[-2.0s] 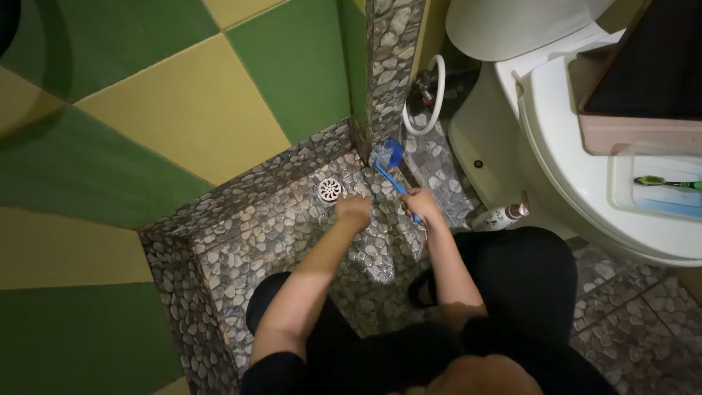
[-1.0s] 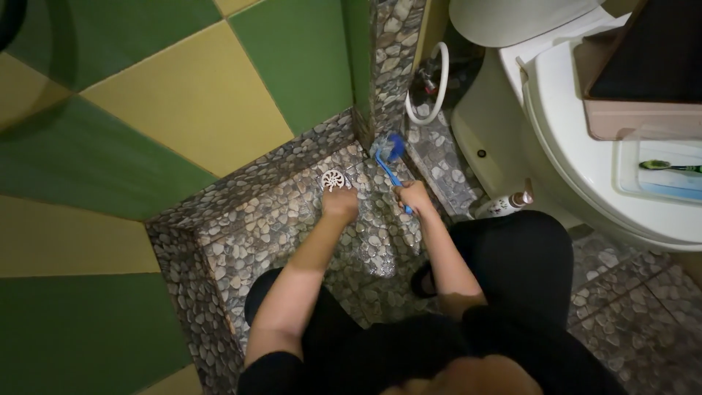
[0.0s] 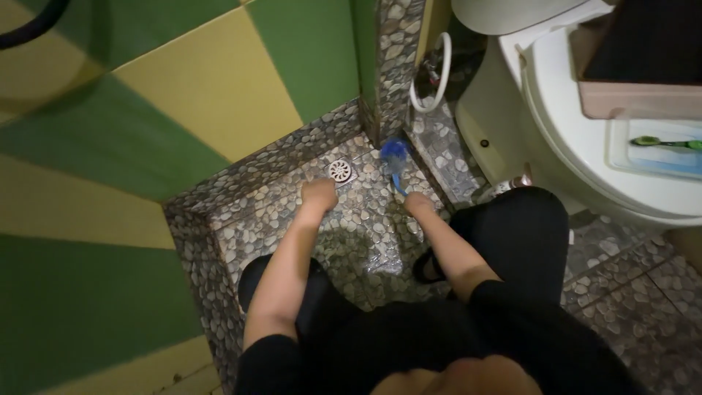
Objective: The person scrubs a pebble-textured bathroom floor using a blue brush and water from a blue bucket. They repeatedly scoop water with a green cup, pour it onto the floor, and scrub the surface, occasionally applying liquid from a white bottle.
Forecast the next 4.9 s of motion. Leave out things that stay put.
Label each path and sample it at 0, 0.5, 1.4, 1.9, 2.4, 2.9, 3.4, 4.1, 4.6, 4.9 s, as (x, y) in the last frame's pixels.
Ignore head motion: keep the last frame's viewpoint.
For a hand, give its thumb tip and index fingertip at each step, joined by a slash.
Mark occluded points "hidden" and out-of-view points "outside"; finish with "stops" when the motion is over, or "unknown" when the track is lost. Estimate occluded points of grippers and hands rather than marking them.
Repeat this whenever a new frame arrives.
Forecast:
blue scrub brush: (396, 176) (338, 205) outside (252, 367) outside outside outside outside outside outside
left hand: (330, 195)/(330, 187) (247, 269)/(229, 254) outside outside outside outside outside outside outside outside
right hand: (407, 203)/(408, 203) (363, 215)/(365, 211) outside outside outside outside outside outside outside outside

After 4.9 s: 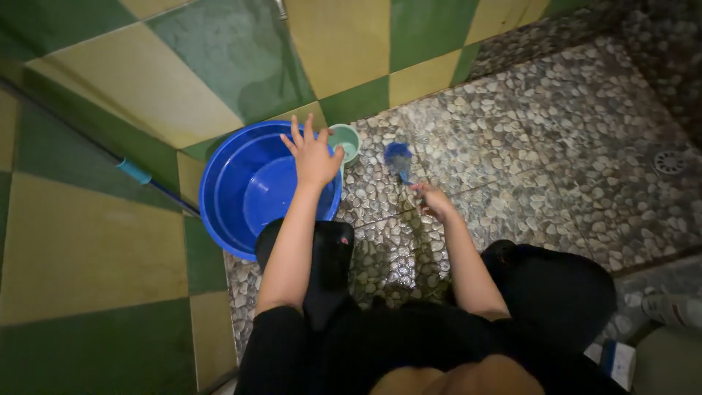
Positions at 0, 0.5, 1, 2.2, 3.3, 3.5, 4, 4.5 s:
blue scrub brush: (404, 174) (393, 170) (408, 199) (411, 183) (399, 173) (396, 175) (390, 181) (387, 176)
pale green water dipper: (344, 146) (344, 146) (344, 146) (344, 146) (360, 134) (338, 111) (270, 159) (286, 170)
left hand: (341, 151)/(331, 135) (329, 171)/(318, 156) (343, 192)/(333, 177) (378, 180)/(379, 171) (361, 154)/(360, 158) (328, 150)/(330, 149) (277, 178)/(281, 179) (285, 187)/(292, 188)
right hand: (421, 190)/(414, 186) (407, 207)/(406, 200) (433, 221)/(436, 217) (447, 208)/(445, 206) (420, 211)/(424, 199) (418, 212)/(420, 200) (409, 215)/(412, 200) (407, 211)/(413, 197)

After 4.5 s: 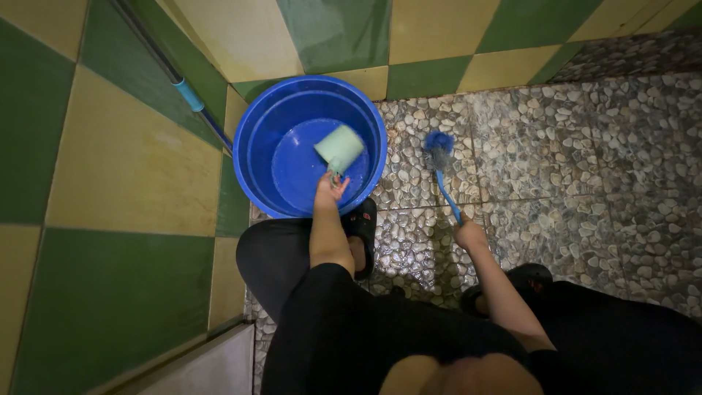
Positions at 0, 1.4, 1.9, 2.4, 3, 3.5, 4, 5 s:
blue scrub brush: (441, 180) (449, 171) (452, 170) (440, 170) (406, 206) (408, 208) (421, 212) (421, 212)
pale green water dipper: (339, 149) (407, 95) (412, 93) (367, 99) (304, 168) (301, 173) (319, 173) (319, 173)
left hand: (331, 165)/(337, 168) (388, 155)/(374, 158) (389, 154)/(376, 160) (365, 152)/(353, 156) (320, 179)/(314, 192) (329, 183)/(318, 199) (450, 178)/(429, 154) (577, 239)/(580, 218)
right hand: (455, 223)/(462, 209) (479, 213)/(488, 212) (485, 212)/(492, 210) (473, 209)/(484, 210) (435, 255)/(437, 254) (434, 257)/(436, 254) (467, 218)/(481, 205) outside

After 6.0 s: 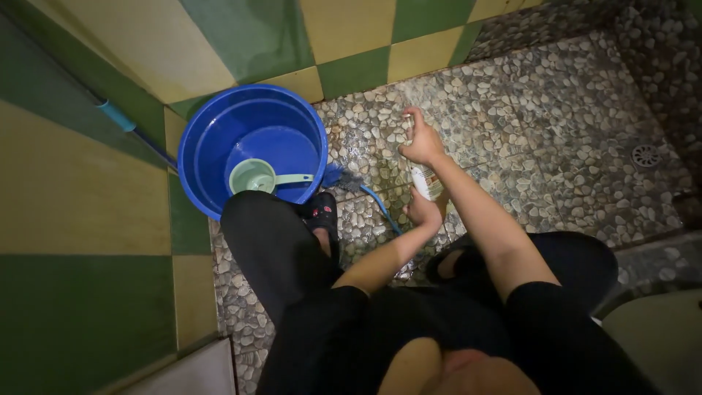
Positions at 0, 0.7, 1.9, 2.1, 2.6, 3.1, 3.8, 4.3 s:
white pump bottle: (424, 176) (426, 169) (460, 220) (481, 219) (581, 194) (618, 291) (650, 312) (650, 312)
left hand: (445, 194)/(416, 188) (433, 188)/(413, 175) (491, 234)/(482, 230) (499, 239)/(474, 226) (547, 219)/(536, 180) (581, 235)/(592, 214) (463, 154)/(463, 139) (352, 136)/(343, 132)
right hand: (404, 147)/(407, 112) (406, 140)/(412, 105) (438, 199)/(435, 178) (457, 186)/(460, 157) (634, 178)/(687, 156) (634, 276)/(666, 285) (682, 195)/outside (406, 253)/(405, 245)

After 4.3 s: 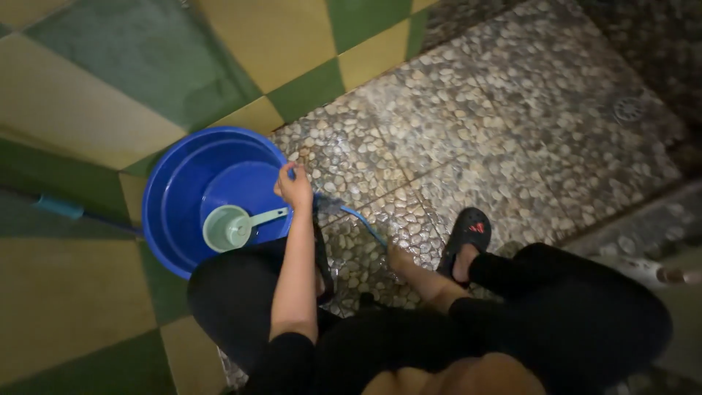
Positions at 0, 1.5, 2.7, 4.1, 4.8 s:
blue scrub brush: (351, 212) (349, 171) (343, 183) (366, 143) (408, 204)
left hand: (303, 165)/(294, 163) (291, 148)/(281, 142) (322, 161)/(307, 141) (331, 175)/(322, 155) (409, 204)/(408, 179)
right hand: (391, 265)/(390, 256) (382, 199)/(383, 197) (361, 196)/(362, 193) (389, 169)/(391, 167) (446, 219)/(439, 216)

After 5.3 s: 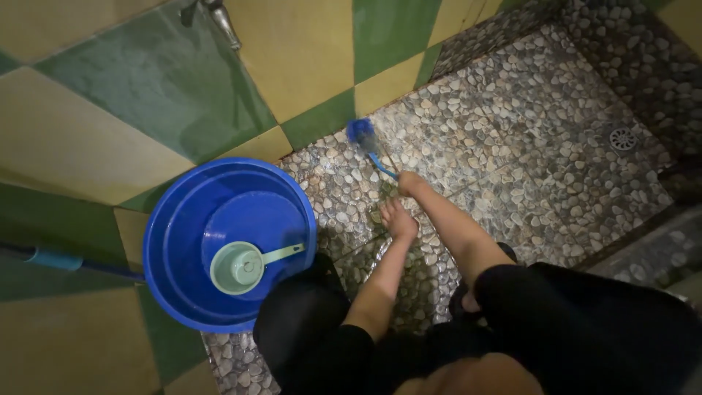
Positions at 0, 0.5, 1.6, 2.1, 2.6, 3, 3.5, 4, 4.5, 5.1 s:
blue scrub brush: (373, 158) (443, 242) (423, 213) (376, 158) (421, 218) (385, 165) (437, 222) (380, 161) (418, 210) (391, 151)
left hand: (412, 217)/(395, 196) (441, 245)/(437, 213) (468, 233)/(468, 230) (416, 173)/(416, 175) (465, 244)/(466, 242) (418, 197)/(422, 184) (481, 248)/(486, 240) (421, 187)/(425, 177) (462, 240)/(466, 233) (425, 179)/(425, 174)
right hand: (400, 189)/(397, 181) (481, 263)/(466, 255) (468, 231)/(462, 239) (405, 172)/(408, 184) (468, 233)/(467, 242) (420, 179)/(420, 191) (486, 230)/(483, 237) (425, 179)/(422, 184) (470, 225)/(469, 227) (420, 166)/(420, 173)

